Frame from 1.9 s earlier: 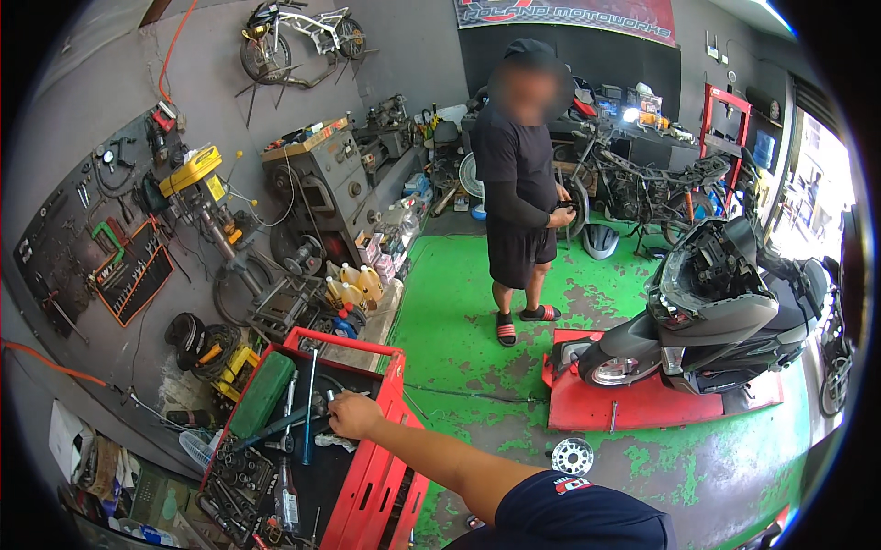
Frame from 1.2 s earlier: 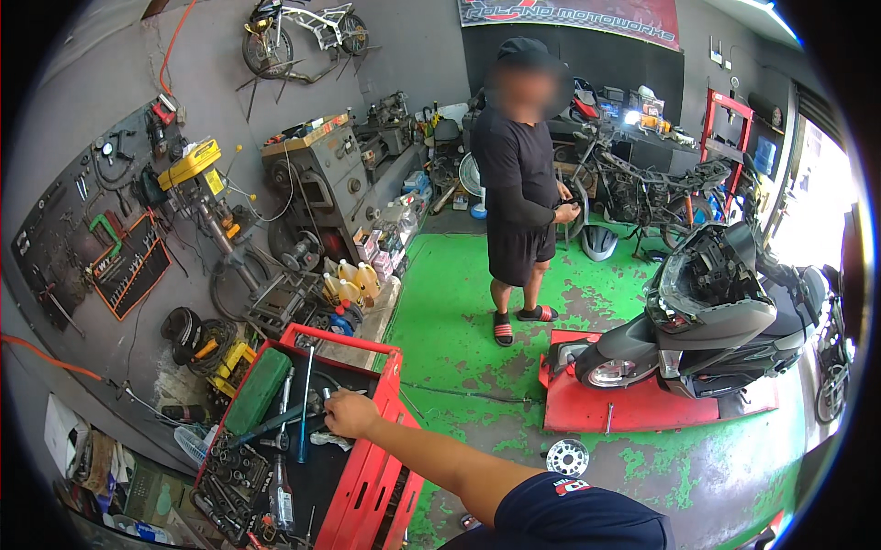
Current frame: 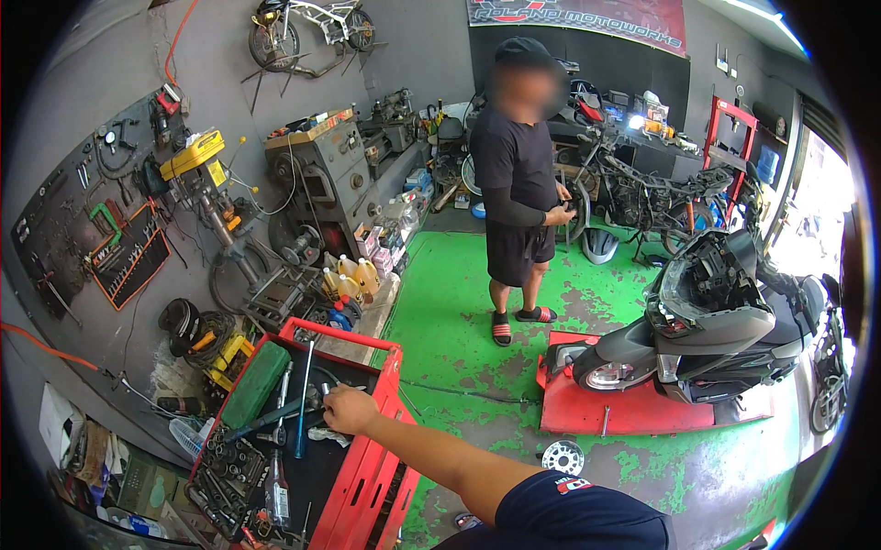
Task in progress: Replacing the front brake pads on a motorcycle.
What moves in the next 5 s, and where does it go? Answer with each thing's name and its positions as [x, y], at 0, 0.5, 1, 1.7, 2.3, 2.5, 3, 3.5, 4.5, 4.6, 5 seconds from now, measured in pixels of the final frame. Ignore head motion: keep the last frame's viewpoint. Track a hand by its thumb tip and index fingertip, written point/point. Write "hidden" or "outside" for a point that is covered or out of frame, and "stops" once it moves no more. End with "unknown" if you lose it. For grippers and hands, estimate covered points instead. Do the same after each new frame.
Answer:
left hand: [269, 545]/[266, 547] [267, 547]/[252, 545] outside/[255, 545] [271, 544]/[249, 542] [266, 543]/[247, 542] [269, 544]/[248, 544] [268, 543]/[259, 545] [267, 545]/[255, 545] [269, 545]/[249, 542] stops
right hand: [329, 413]/[333, 409] [326, 413]/[324, 404] [318, 451]/[302, 424] [343, 449]/[328, 440] [314, 418]/[325, 409] [319, 417]/[332, 411] [317, 412]/[330, 411] stops

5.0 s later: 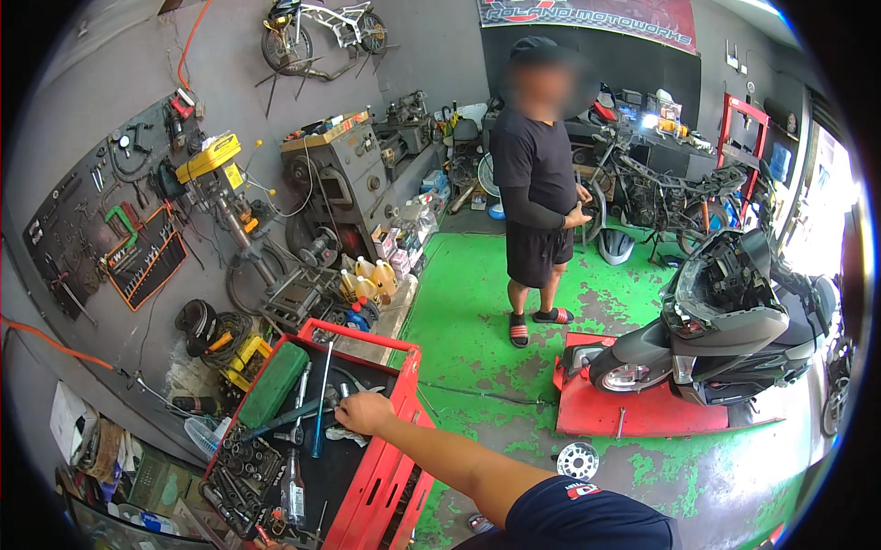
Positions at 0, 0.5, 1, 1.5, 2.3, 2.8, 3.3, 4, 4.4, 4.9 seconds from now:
red drawer with socket set and metal rings: [376, 485] [376, 485] [376, 485] [376, 485] [376, 485] [376, 485] [376, 485] [376, 485] [376, 485] [381, 505]
left hand: [280, 542]/[261, 540] [284, 544]/[262, 542] [282, 543]/[260, 541] [284, 544]/[260, 541] [284, 544]/[268, 542] [284, 545]/[277, 546] [282, 544]/[266, 542] [294, 545]/[288, 546] stops
right hand: [340, 410]/[352, 414] [338, 410]/[350, 414] [339, 410]/[351, 414] [339, 410]/[351, 414] [341, 410]/[353, 413] [340, 410]/[353, 413] [340, 410]/[353, 413] [346, 403]/[362, 402] [367, 381]/[383, 397] [378, 471]/[377, 481]

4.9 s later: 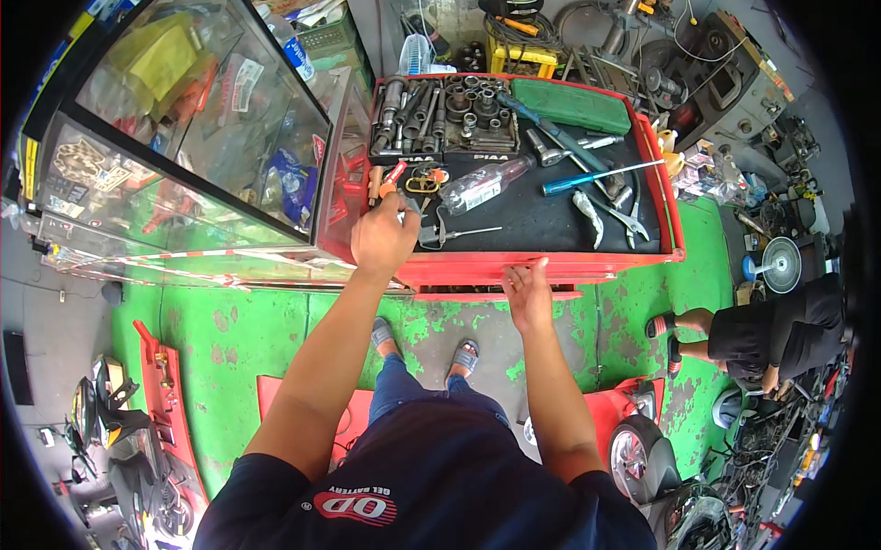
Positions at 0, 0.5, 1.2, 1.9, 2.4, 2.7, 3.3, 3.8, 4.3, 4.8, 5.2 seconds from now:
long screwdriver with blue handle: [600, 175] [600, 175] [600, 175] [600, 175] [600, 175] [600, 175] [600, 175] [600, 175] [600, 175] [602, 174] [647, 173]
red drawer with socket set and metal rings: [498, 276] [509, 282] [509, 310] [509, 313] [512, 310] [509, 300] [511, 298] [508, 288] [511, 270] stops
red drawer with wrenches and blue socket case: [496, 283] [504, 308] hidden hidden hidden [508, 359] [510, 356] [509, 314] stops
right hand: [547, 262]/[526, 261] [551, 284]/[526, 287] [546, 352]/[526, 353] [548, 362]/[526, 355] [546, 358]/[525, 353] [546, 335]/[525, 332] [543, 340]/[525, 339] [545, 325]/[525, 323] [528, 273]/[521, 266] [582, 173]/[588, 171] [630, 175]/[636, 169]

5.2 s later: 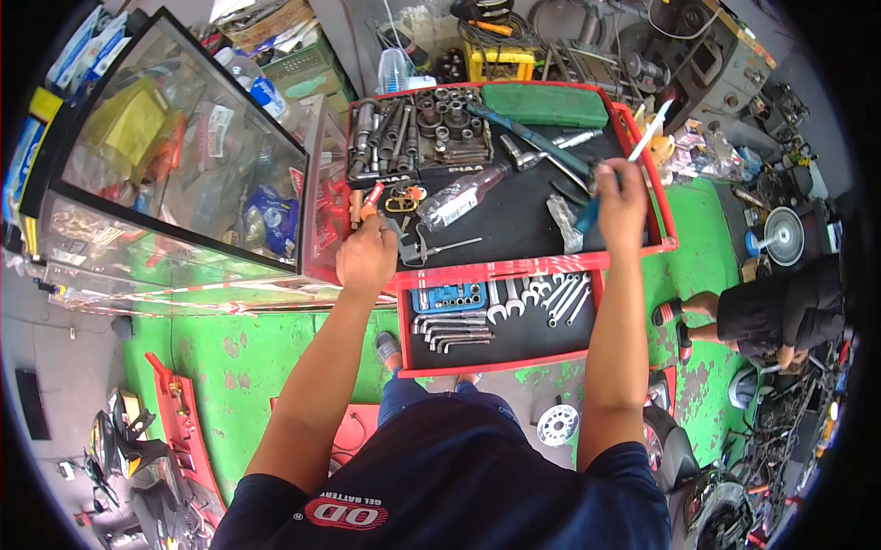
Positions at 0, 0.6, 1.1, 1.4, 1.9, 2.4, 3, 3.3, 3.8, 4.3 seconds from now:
long screwdriver with blue handle: [626, 165] [547, 394] [527, 320] [544, 365] [617, 410] [713, 370] [734, 273] [729, 225] [684, 163] [602, 83]
red drawer with wrenches and blue socket case: [497, 322] [506, 324] [498, 293] [506, 284] [506, 284] [506, 284] hidden hidden hidden hidden
small crumpled white wad: hidden [376, 237] [379, 235] [372, 236] [564, 316] [693, 361] [726, 256] [716, 207] hidden hidden
left hand: [384, 229]/[378, 228] [385, 231]/[380, 232] [388, 231]/[385, 226] [383, 229]/[379, 221] [574, 324]/[575, 295] [701, 363]/[692, 342] [730, 251]/[725, 256] [720, 206]/[722, 208] [674, 134]/[673, 134] [619, 93]/[614, 94]
right hand: [607, 170]/[614, 163] [534, 383]/[535, 376] [511, 307]/[515, 293] [527, 353]/[531, 342] [597, 407]/[603, 388] [693, 367]/[693, 354] [726, 280]/[722, 278] [734, 238]/[726, 228] [699, 183]/[700, 185] [626, 99]/[627, 99]

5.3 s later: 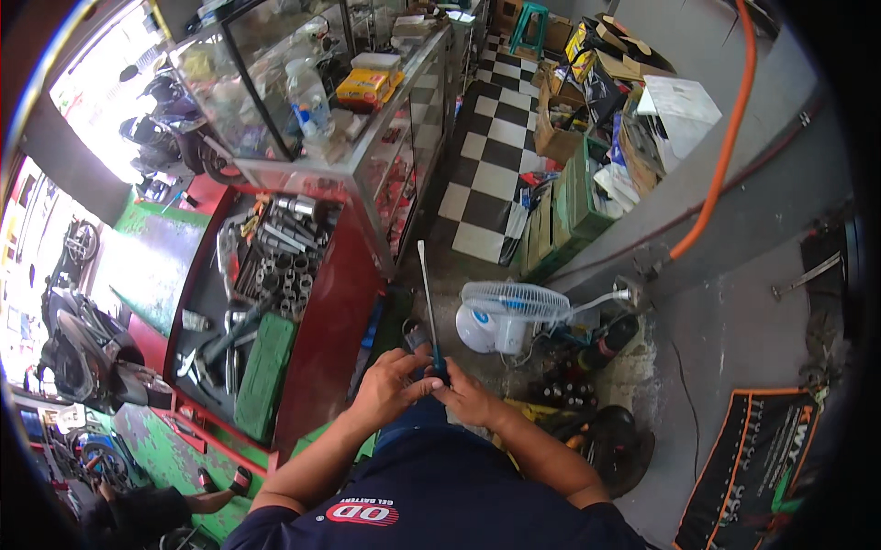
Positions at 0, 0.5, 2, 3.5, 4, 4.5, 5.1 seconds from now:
long screwdriver with blue handle: [432, 319] [421, 227] [494, 54] [506, 15] [506, 11] [506, 6] outside
left hand: [439, 387]/[428, 358] [422, 252]/[410, 239] [486, 58]/[481, 59] [505, 16]/[502, 16] [510, 13]/[505, 12] [508, 7]/[503, 6] outside
right hand: [432, 385]/[435, 354] [442, 269]/[444, 250] [543, 166]/[545, 169] [541, 69]/[542, 71] [539, 61]/[540, 65] [547, 60]/[548, 64] [541, 52]/[543, 55]

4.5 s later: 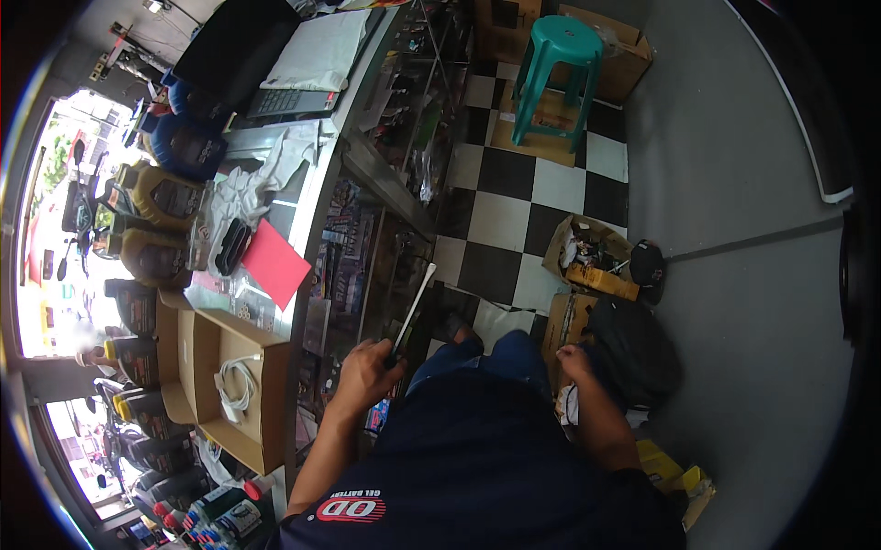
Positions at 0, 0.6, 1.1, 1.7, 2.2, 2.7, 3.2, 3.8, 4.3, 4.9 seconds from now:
long screwdriver with blue handle: [407, 323] [301, 197] [266, 170] [272, 165] [269, 176] [281, 179] [266, 180] [265, 167] [272, 160] [333, 227]
pack of brake pads: hidden hidden hidden hidden hidden [409, 85] [489, 29] outside outside [403, 125]
left hand: [405, 364]/[387, 359] [352, 195]/[344, 192] [295, 173]/[296, 174] [289, 166]/[286, 175] [295, 177]/[290, 186] [297, 176]/[292, 185] [291, 178]/[291, 185] [298, 164]/[296, 172] [302, 157]/[300, 164] [394, 188]/[381, 184]
right hand: [557, 352]/[562, 350] [566, 266]/[569, 264] [518, 188]/[518, 184] [443, 127]/[446, 124] [379, 96]/[388, 92] [405, 85]/[411, 84] [509, 33]/[501, 36] [553, 4]/[542, 4] [548, 5]/[535, 4] [443, 109]/[415, 112]

